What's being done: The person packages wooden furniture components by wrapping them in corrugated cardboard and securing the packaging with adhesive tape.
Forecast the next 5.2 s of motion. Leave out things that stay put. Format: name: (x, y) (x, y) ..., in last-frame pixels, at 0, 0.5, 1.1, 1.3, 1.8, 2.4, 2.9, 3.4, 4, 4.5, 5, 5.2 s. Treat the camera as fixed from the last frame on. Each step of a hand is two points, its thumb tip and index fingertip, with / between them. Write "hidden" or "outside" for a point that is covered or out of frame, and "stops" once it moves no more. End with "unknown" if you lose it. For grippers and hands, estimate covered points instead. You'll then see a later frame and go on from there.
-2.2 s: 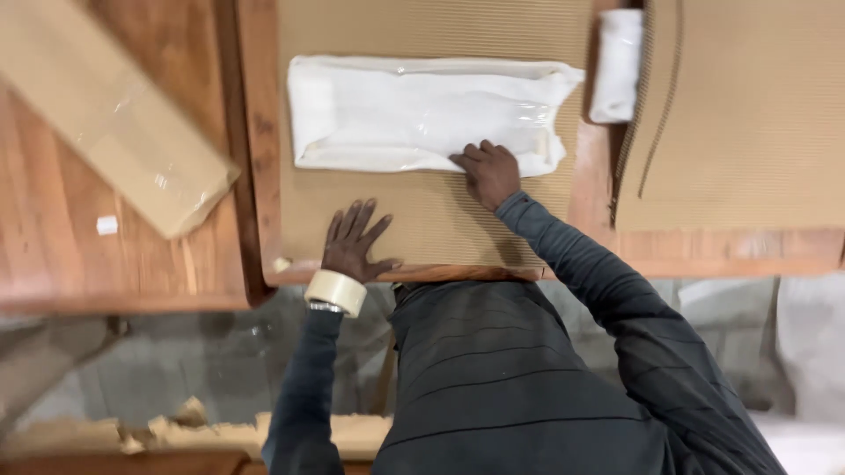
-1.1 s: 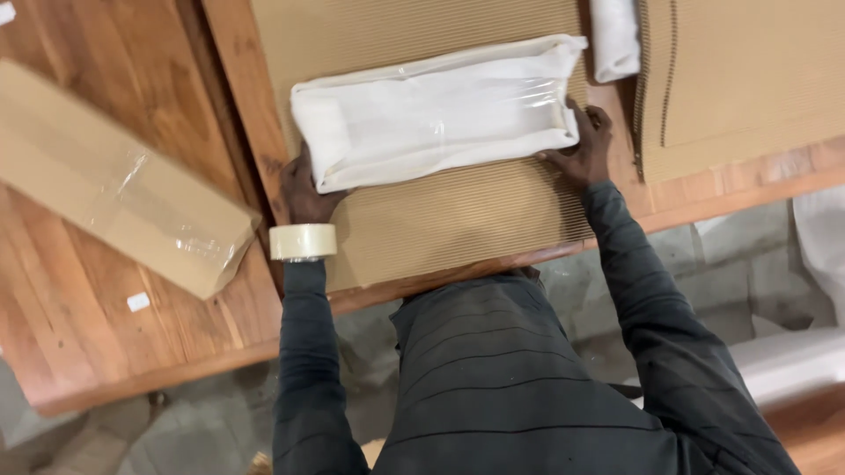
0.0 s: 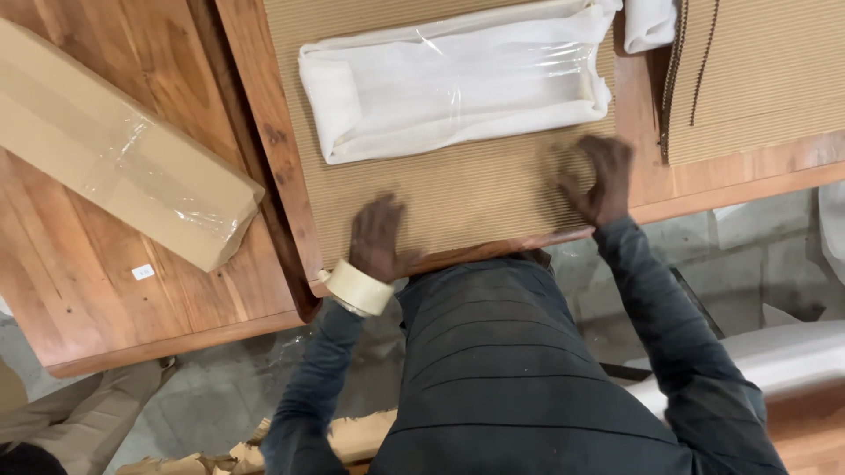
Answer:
corrugated cardboard wrapping sheet: (456, 172) (445, 134) (441, 102) (431, 88) (442, 91) (458, 101) (469, 116) (468, 112) (465, 107) (460, 105) (452, 108) (453, 97)
roll of clear packing tape: (358, 288) (355, 255) (395, 226) (395, 226) (397, 220) (412, 136) (474, 75) (462, 85) (479, 71) (478, 70) (485, 129) (476, 131)
left hand: (423, 242)/(393, 197) (386, 179)/(386, 154) (455, 181)/(441, 136) (452, 177)/(440, 136) (453, 171)/(437, 143) (469, 71)/(470, 58) (514, 75)/(533, 49) (491, 94)/(506, 56) (434, 44)/(441, 47) (444, 37)/(437, 28) (464, 20)/(455, 32) (465, 23)/(457, 33)
right hand: (557, 174)/(584, 138) (531, 116)/(533, 110) (439, 5)/outside unknown

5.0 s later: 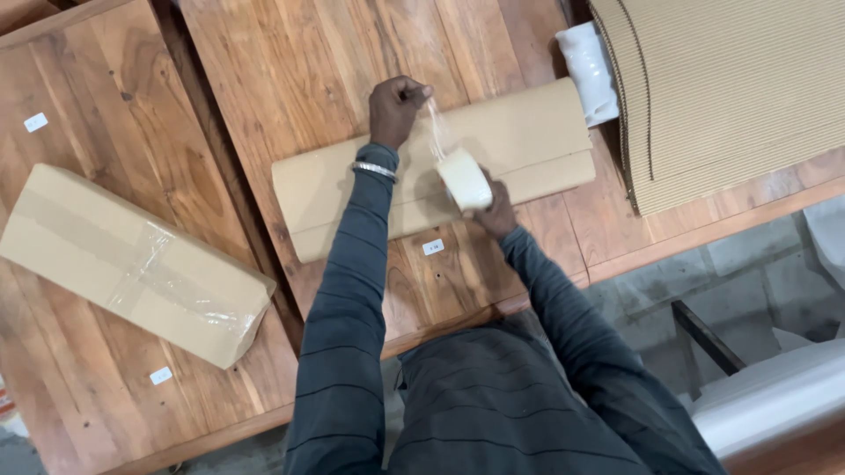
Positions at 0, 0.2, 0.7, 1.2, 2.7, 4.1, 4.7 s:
corrugated cardboard wrapping sheet: (429, 172) (428, 166) (427, 166) (427, 164) (411, 152) (344, 106) (357, 121)
roll of clear packing tape: (463, 181) (456, 184) (457, 185) (449, 179) (470, 234) (381, 165) (392, 179)
left hand: (430, 90)/(424, 100) (432, 90)/(426, 99) (439, 100)/(426, 91) (429, 219)/(427, 205) (316, 248)/(302, 240) (330, 132)/(314, 105) (397, 132)/(348, 95)
right hand: (457, 209)/(459, 175) (457, 214)/(448, 190) (454, 212)/(447, 190) (457, 207)/(472, 173) (449, 201)/(446, 200) (367, 133)/(364, 135) (385, 168)/(378, 153)

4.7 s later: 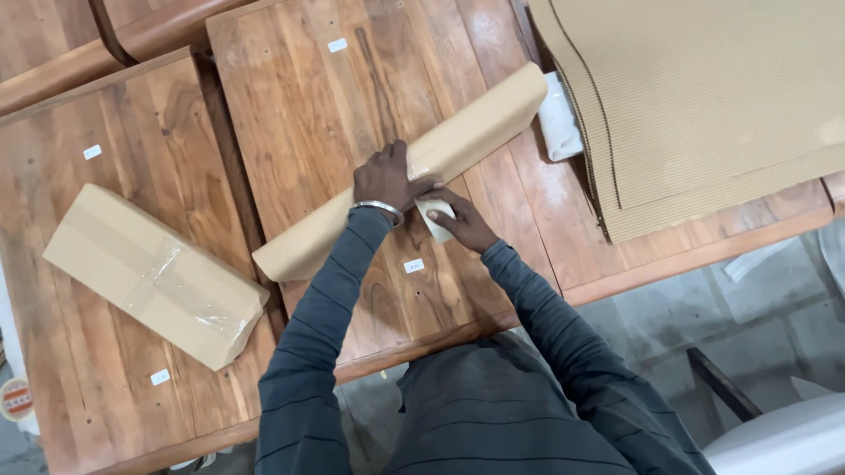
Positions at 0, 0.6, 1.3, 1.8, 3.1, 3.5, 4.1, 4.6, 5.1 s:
corrugated cardboard wrapping sheet: (407, 172) (394, 154) (418, 246) (411, 243) (384, 220) (398, 209) (393, 205) (397, 192) (370, 232)
roll of clear packing tape: (436, 218) (426, 219) (393, 201) (392, 191) (414, 269) (435, 275) (447, 301) (416, 151) (435, 194)
left hand: (441, 181)/(400, 152) (421, 168)/(374, 140) (439, 260)/(415, 229) (429, 261)/(403, 222) (407, 249)/(409, 236) (433, 234)/(431, 231) (430, 225)/(429, 226) (431, 216)/(429, 215) (409, 273)/(411, 254)
right hand: (429, 211)/(423, 200) (435, 241)/(430, 230) (452, 260)/(446, 254) (375, 189)/(373, 177) (410, 259)/(411, 235) (423, 246)/(436, 236) (430, 290)/(429, 280) (384, 180)/(382, 178) (399, 228)/(395, 219)

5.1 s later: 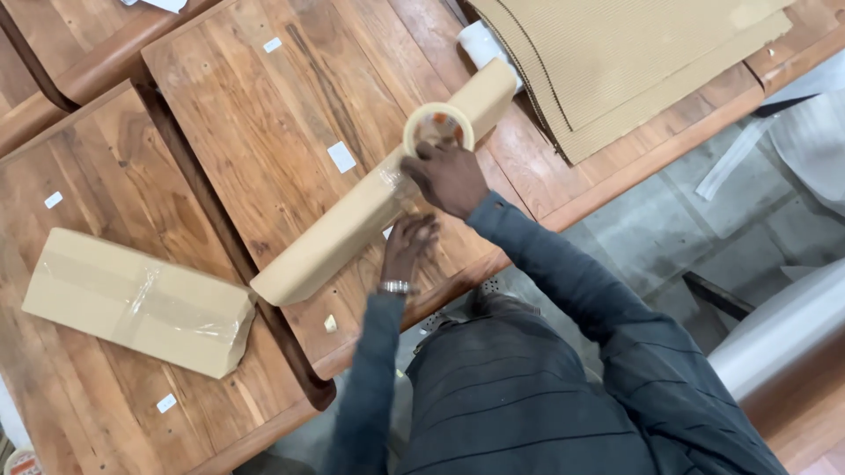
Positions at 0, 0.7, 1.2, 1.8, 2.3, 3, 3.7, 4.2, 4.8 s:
corrugated cardboard wrapping sheet: (387, 185) (421, 213) (427, 210) (444, 216) (456, 202) (417, 238) (404, 245) (408, 236) (402, 224)
roll of clear packing tape: (438, 133) (541, 62) (622, 99) (639, 100) stops
left hand: (426, 232)/(423, 218) (423, 251)/(402, 218) (459, 254)/(433, 224) (337, 283)/(332, 293) (347, 273)/(346, 272) (369, 276)/(322, 304) (363, 266)/(320, 294) (364, 268)/(337, 280) (357, 265)/(319, 273)
right hand: (412, 176)/(407, 168) (539, 84)/(529, 71) (601, 106)/(593, 97) (538, 154)/(537, 150) (545, 133)/(542, 135) (364, 272)/(304, 291) (369, 258)/(313, 273) (360, 261)/(330, 271) (351, 259)/(320, 267)

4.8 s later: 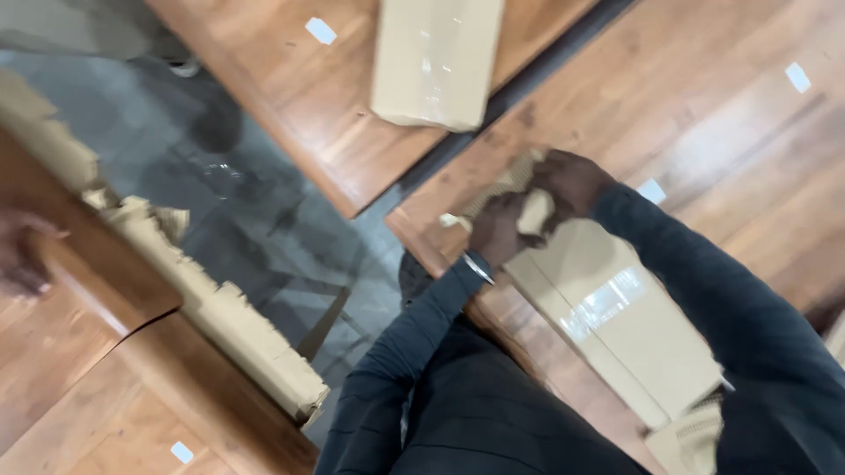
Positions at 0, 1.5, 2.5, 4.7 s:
corrugated cardboard wrapping sheet: (605, 301) (587, 286) (573, 294) outside
left hand: (543, 240)/(528, 193) (537, 240)/(501, 206) (513, 217)/(507, 185) outside
right hand: (547, 230)/(531, 187) (535, 176)/(537, 178) (583, 276)/(619, 260) outside

